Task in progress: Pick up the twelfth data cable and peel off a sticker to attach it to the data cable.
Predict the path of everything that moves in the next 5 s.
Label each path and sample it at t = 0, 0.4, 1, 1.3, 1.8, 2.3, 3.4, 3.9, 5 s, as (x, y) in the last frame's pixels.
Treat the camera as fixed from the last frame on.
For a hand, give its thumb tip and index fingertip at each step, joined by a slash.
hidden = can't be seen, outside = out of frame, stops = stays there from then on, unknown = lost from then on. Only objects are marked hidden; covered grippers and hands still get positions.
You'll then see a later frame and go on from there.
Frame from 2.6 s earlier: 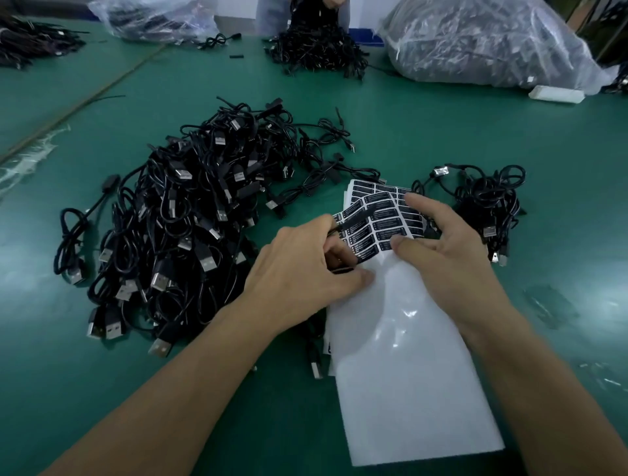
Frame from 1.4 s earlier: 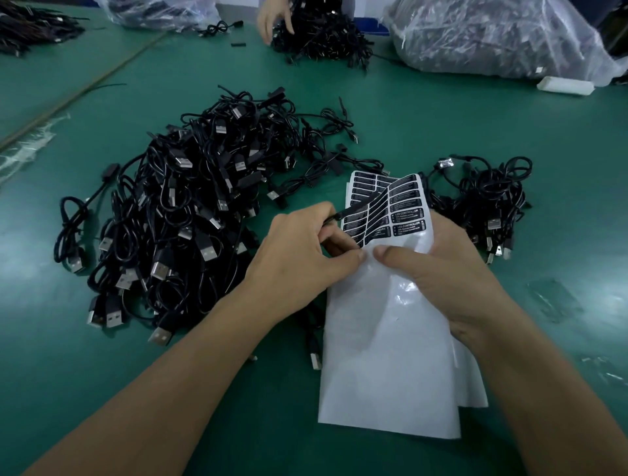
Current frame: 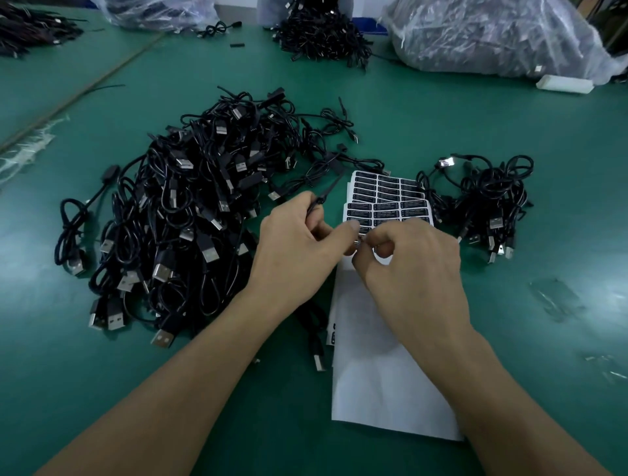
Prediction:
coiled black USB data cable: (320, 201) (361, 213) (381, 231) (375, 225) (366, 213) (363, 213) (362, 222) stops
small black printed sticker: hidden (409, 173) (417, 173) (416, 179) (376, 209) (377, 211) (367, 215) stops
left hand: (352, 219)/(307, 229) (340, 207)/(321, 268) (369, 236)/(359, 251) (363, 234)/(372, 251) (356, 222)/(366, 245) (358, 230)/(361, 244) (362, 233)/(365, 246) stops
right hand: (359, 241)/(360, 250) (391, 201)/(400, 182) (394, 206)/(414, 181) (404, 193)/(411, 192) (375, 216)/(370, 225) (376, 220)/(373, 228) (368, 218)/(366, 231) (369, 217)/(367, 235) (371, 221)/(369, 238)

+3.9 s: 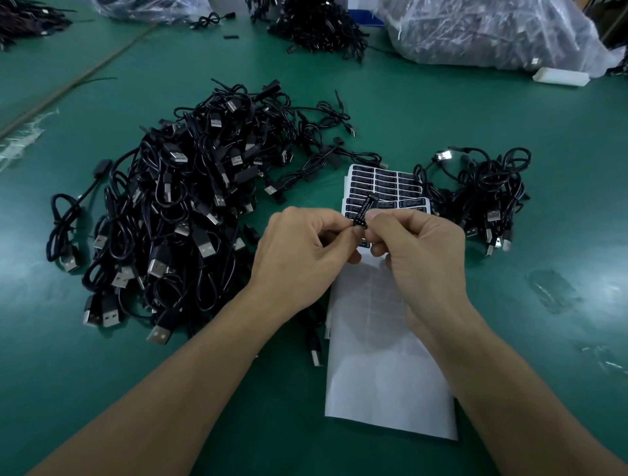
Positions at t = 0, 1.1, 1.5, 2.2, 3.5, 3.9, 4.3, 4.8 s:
left hand: (357, 227)/(363, 239) (357, 227)/(365, 238) (359, 227)/(365, 238) (359, 228)/(368, 237) (358, 227)/(367, 232) (352, 223)/(364, 229) (346, 221)/(362, 230) (350, 224)/(361, 231)

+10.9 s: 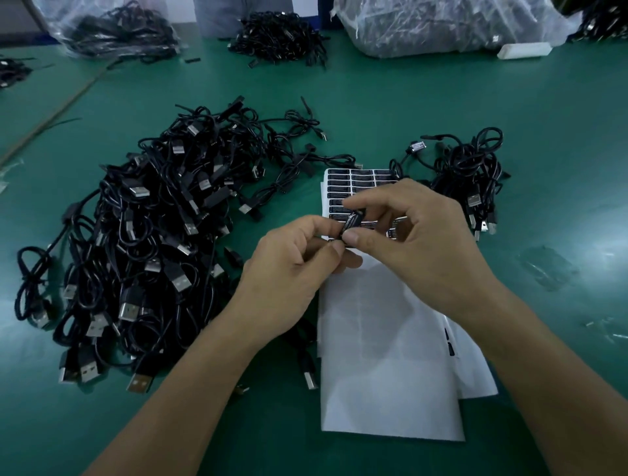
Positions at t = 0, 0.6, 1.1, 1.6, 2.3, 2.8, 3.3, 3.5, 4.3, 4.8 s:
coiled black USB data cable: (349, 226) (342, 231) (345, 232) (347, 236) stops
small black printed sticker: (352, 221) (345, 226) (347, 229) (349, 233) stops
right hand: (343, 235)/(342, 204) (355, 221)/(353, 220) (355, 222)/(353, 217) (354, 227)/(351, 222) stops

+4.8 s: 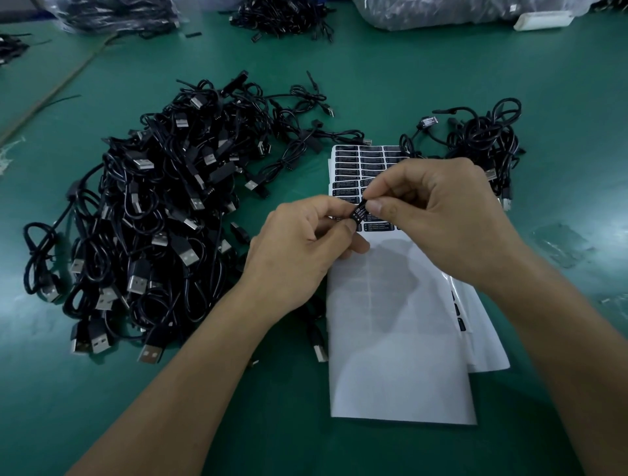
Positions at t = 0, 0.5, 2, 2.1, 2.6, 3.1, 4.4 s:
coiled black USB data cable: (358, 212) (358, 212) (358, 213) (358, 214) (365, 203) (366, 204) (317, 228)
small black printed sticker: (360, 210) (360, 210) (359, 211) (358, 211) (370, 195) (372, 194) (310, 176)
left hand: (355, 220)/(370, 209) (355, 220)/(371, 209) (355, 220)/(367, 218) (356, 220)/(368, 217) (350, 219)/(366, 216) (350, 219)/(369, 216) (319, 187)/(319, 193)
right hand: (364, 203)/(362, 198) (365, 201)/(363, 198) (362, 201)/(360, 197) (363, 199)/(360, 196) (349, 203)/(357, 166) (349, 199)/(367, 166) (312, 266)/(325, 245)

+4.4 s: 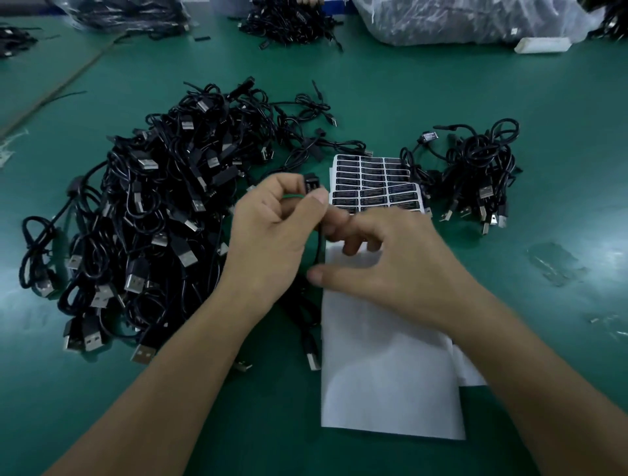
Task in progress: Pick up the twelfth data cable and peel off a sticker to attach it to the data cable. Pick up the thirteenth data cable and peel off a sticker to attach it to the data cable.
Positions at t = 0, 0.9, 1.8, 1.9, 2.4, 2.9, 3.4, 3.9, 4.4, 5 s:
white backing sheet with black stickers: (383, 319) (383, 319) (383, 319) (383, 319) (383, 319) (383, 319) (383, 319) (390, 301) (379, 309) (372, 324)
coiled black USB data cable: (317, 236) (489, 151) (467, 159) (467, 159) hidden hidden hidden hidden hidden hidden
coiled black USB data cable: (302, 314) (302, 314) (309, 274) (334, 263) (406, 155) (299, 292) (282, 303) (278, 315) (290, 342) (286, 356)
left hand: (320, 195)/(320, 201) (221, 153)/(245, 165) (233, 135)/(261, 171) (240, 138)/(270, 189) (289, 142)/(341, 207) (298, 187)/(291, 188) (306, 212)/(306, 207) (289, 173)/(307, 199) (307, 183)/(309, 218) (364, 233)/(309, 226)
right hand: (310, 273)/(323, 252) (523, 113)/(499, 133) (286, 256)/(331, 273) (312, 241)/(346, 265) (396, 149)/(422, 195) (286, 281)/(331, 304) (274, 308)/(311, 327) (357, 258)/(405, 218) (339, 240)/(377, 215) (353, 223)/(348, 237)

